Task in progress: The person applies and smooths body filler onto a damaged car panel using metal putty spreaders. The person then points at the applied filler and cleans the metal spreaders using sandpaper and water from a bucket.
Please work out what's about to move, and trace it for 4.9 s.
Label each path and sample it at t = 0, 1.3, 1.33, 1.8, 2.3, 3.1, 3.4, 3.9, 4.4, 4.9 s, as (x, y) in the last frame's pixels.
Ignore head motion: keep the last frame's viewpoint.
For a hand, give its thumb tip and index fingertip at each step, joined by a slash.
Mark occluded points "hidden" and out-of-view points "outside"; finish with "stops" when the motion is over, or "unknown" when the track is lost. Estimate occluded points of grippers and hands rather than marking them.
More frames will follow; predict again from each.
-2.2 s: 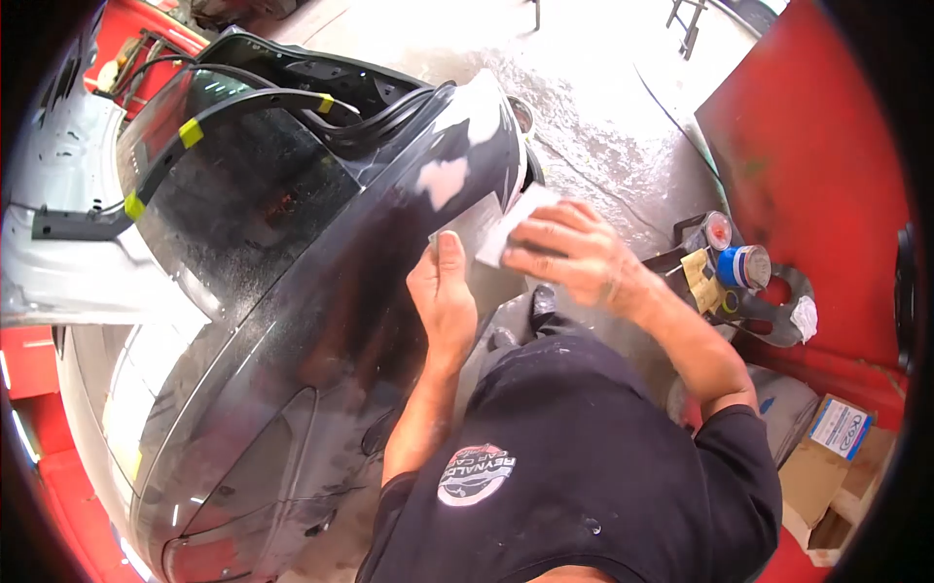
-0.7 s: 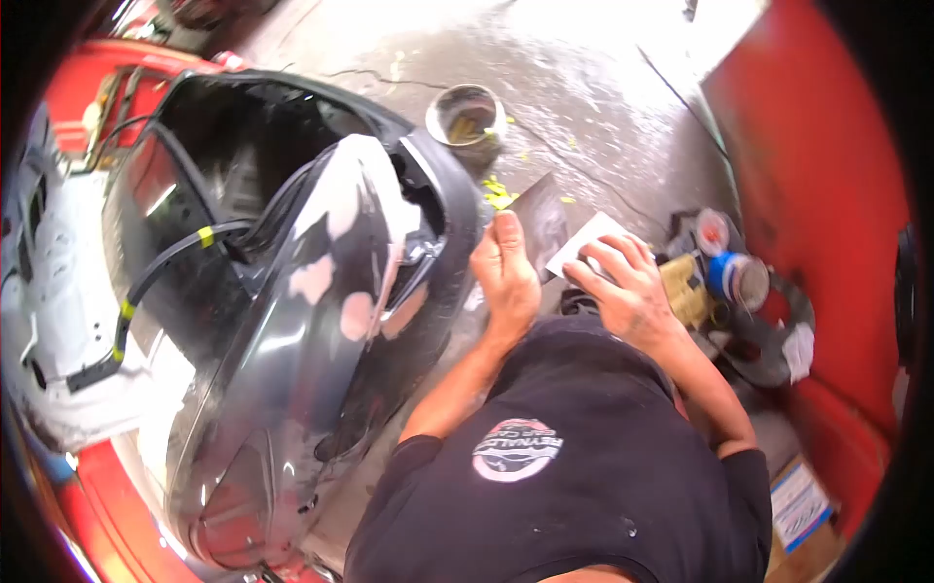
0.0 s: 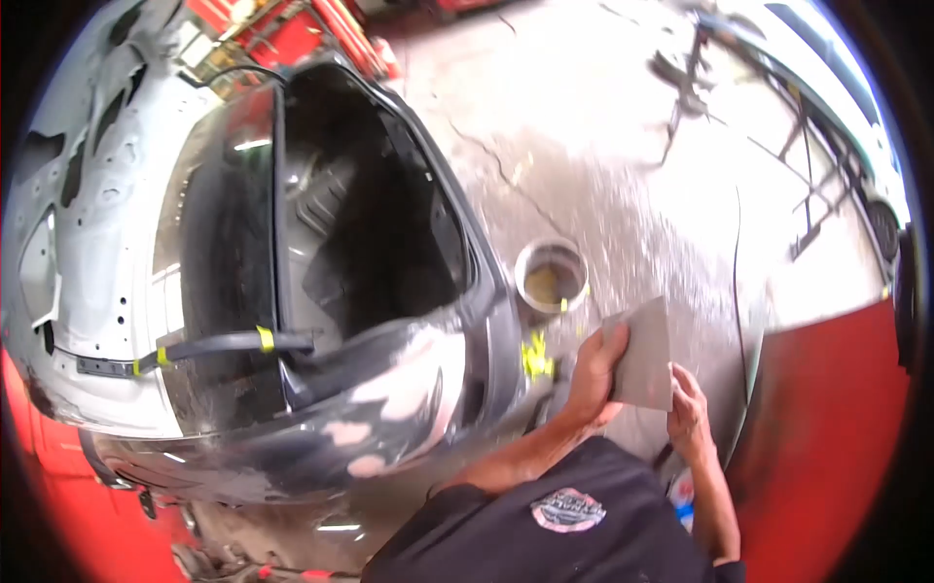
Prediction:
metal putty spreader: (638, 354) (595, 159) (596, 162) (563, 188) (542, 216) (520, 181) (523, 189) (526, 255) (540, 286) (548, 300)
metal putty spreader: (670, 386) (582, 109) (585, 117) (587, 172) (512, 154) (505, 145) (518, 164) (517, 194) (535, 251) (571, 258)
left hand: (614, 318)/(638, 315) (585, 141)/(588, 136) (585, 140)/(587, 137) (538, 188)/(539, 183) (526, 216)/(515, 223) (511, 182)/(502, 192) (516, 186)/(511, 194) (511, 264)/(504, 264) (510, 304)/(517, 292) (526, 306)/(540, 293)
right hand: (675, 400)/(660, 374) (582, 94)/(564, 98) (583, 100)/(565, 105) (585, 168)/(575, 165) (516, 147)/(497, 151) (509, 139)/(488, 152) (526, 160)/(522, 180) (527, 186)/(511, 192) (556, 245)/(529, 259) (594, 254)/(570, 267)

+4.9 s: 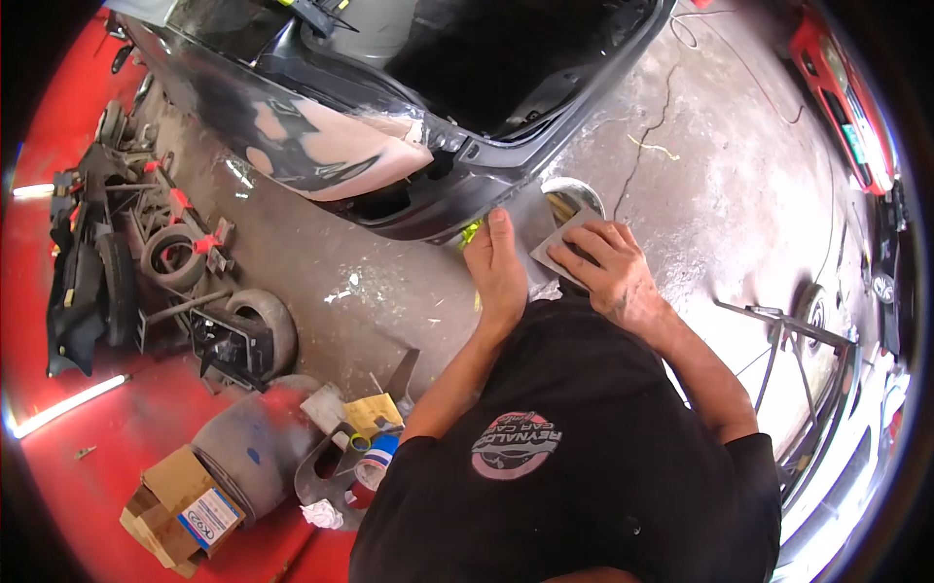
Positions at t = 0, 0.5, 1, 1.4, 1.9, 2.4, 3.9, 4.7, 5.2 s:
metal putty spreader: (514, 236) (521, 221) (499, 203) (503, 211) (534, 212) (516, 211) (524, 207) (563, 196) (575, 147)
metal putty spreader: (572, 245) (573, 244) (597, 212) (559, 226) (578, 250) (586, 228) (607, 219) (600, 169) (652, 187)
left hand: (494, 214)/(518, 223) (498, 199)/(515, 189) (466, 187)/(489, 187) (470, 195)/(493, 195) (516, 190)/(533, 181) (474, 185)/(505, 179) (499, 184)/(508, 181) (540, 173)/(553, 188) (555, 145)/(557, 146)
right hand: (587, 273)/(559, 249) (594, 275)/(563, 263) (610, 226)/(587, 192) (574, 266)/(544, 235) (602, 276)/(560, 258) (620, 254)/(597, 227) (614, 219)/(618, 207) (624, 194)/(599, 177) (668, 191)/(653, 184)

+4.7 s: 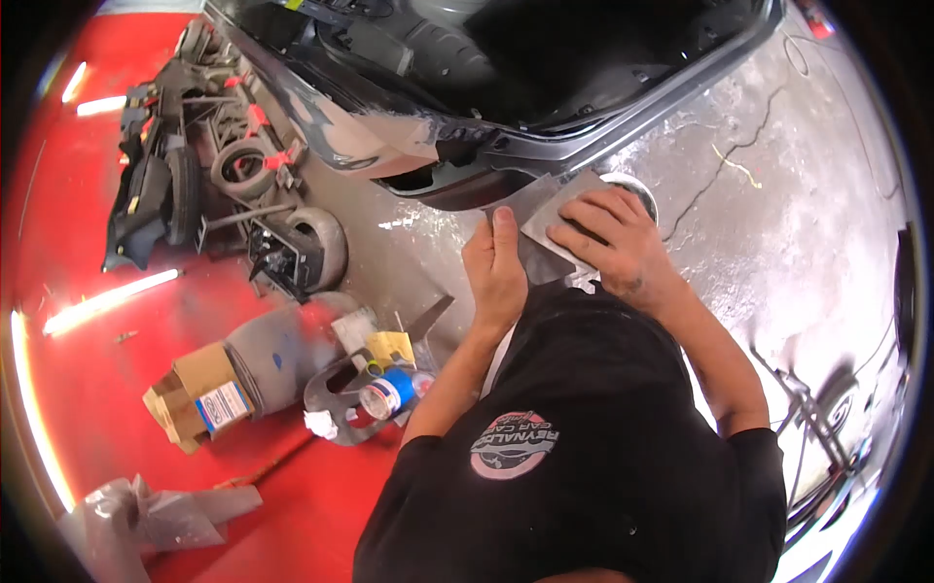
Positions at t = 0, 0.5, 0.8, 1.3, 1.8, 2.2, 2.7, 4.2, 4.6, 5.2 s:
metal putty spreader: (525, 236) (547, 189) (602, 207) (557, 200) (609, 186) (615, 206) (668, 223) (738, 169) (749, 156) (723, 157)
metal putty spreader: (569, 219) (648, 243) (678, 220) (689, 190) (672, 211) (669, 196) (730, 127) (777, 172) (766, 206) (785, 171)
left hand: (501, 210)/(523, 223) (512, 189)/(529, 184) (592, 196)/(593, 180) (506, 207)/(508, 197) (570, 196)/(589, 187) (582, 199)/(599, 189) (656, 203)/(657, 188) (737, 153)/(728, 137) (760, 144)/(752, 129) (725, 140)/(706, 117)
right hand: (592, 250)/(561, 229) (670, 252)/(647, 242) (694, 253)/(675, 244) (704, 199)/(690, 171) (685, 251)/(661, 224) (681, 223)/(660, 202) (738, 122)/(727, 99) (778, 186)/(766, 152) (770, 205)/(748, 172) (792, 188)/(779, 155)

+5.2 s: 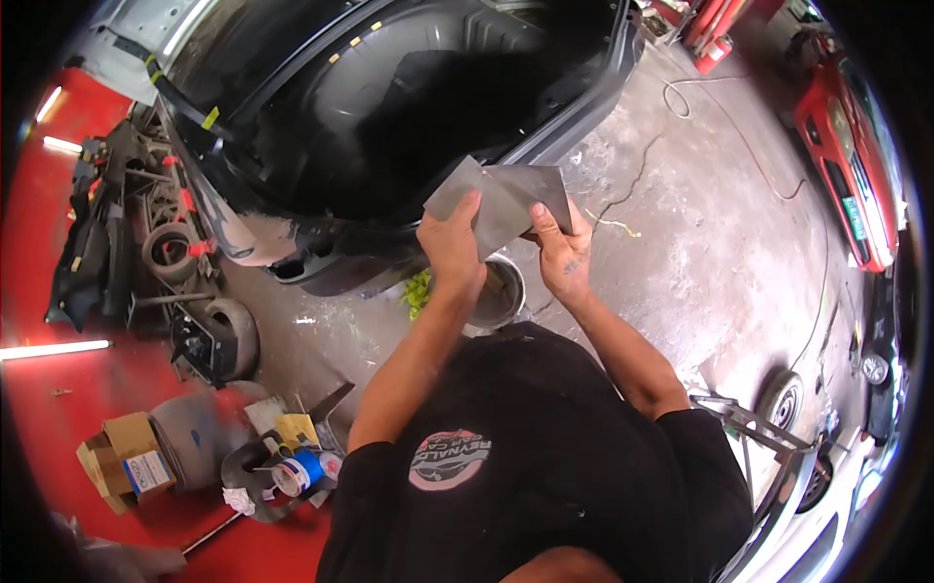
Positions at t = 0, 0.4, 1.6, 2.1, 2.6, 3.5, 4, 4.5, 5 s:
metal putty spreader: (479, 207) (473, 203) (550, 236) (600, 238) (611, 203) (511, 213) (341, 365) (354, 448) (366, 451)
metal putty spreader: (531, 197) (543, 181) (613, 204) (647, 228) (675, 232) (578, 242) (359, 305) (344, 426) (356, 432)
left hand: (474, 193)/(463, 180) (466, 185)/(456, 175) (552, 216)/(552, 206) (605, 217)/(603, 204) (614, 186)/(603, 164) (514, 203)/(510, 192) (326, 363)/(330, 342) (346, 447)/(351, 440) (361, 453)/(365, 444)
right hand: (538, 208)/(526, 186) (557, 187)/(543, 168) (616, 240)/(644, 200) (651, 232)/(630, 221) (680, 240)/(660, 223) (589, 253)/(581, 235) (368, 310)/(362, 303) (321, 411)/(314, 411) (306, 407)/(302, 408)

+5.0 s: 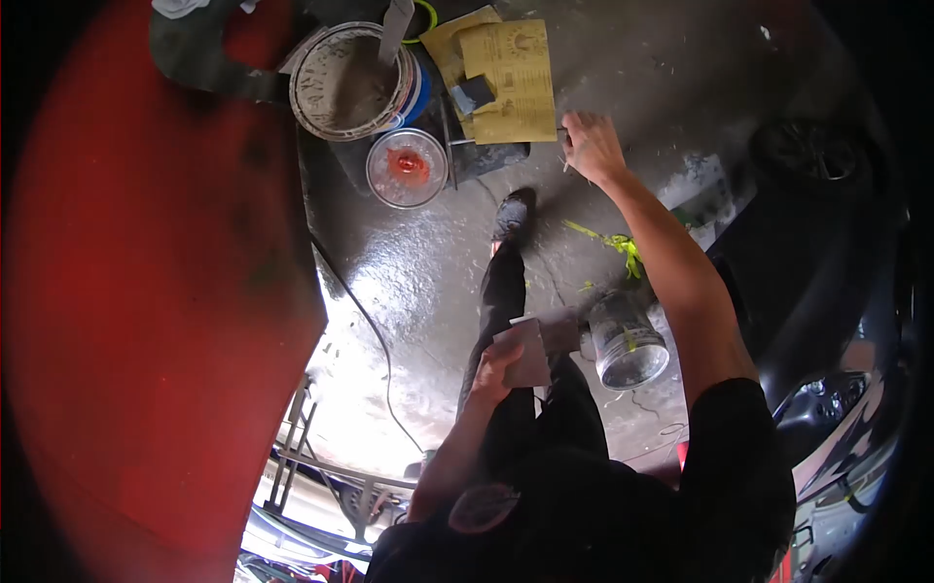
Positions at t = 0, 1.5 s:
metal putty spreader: (521, 354) (669, 513)
thin metal T-shaped tool: (562, 136) (637, 571)
left hand: (519, 349)/(523, 330) (666, 519)/(672, 509)
right hand: (568, 135)/(569, 125) (624, 560)/(631, 552)

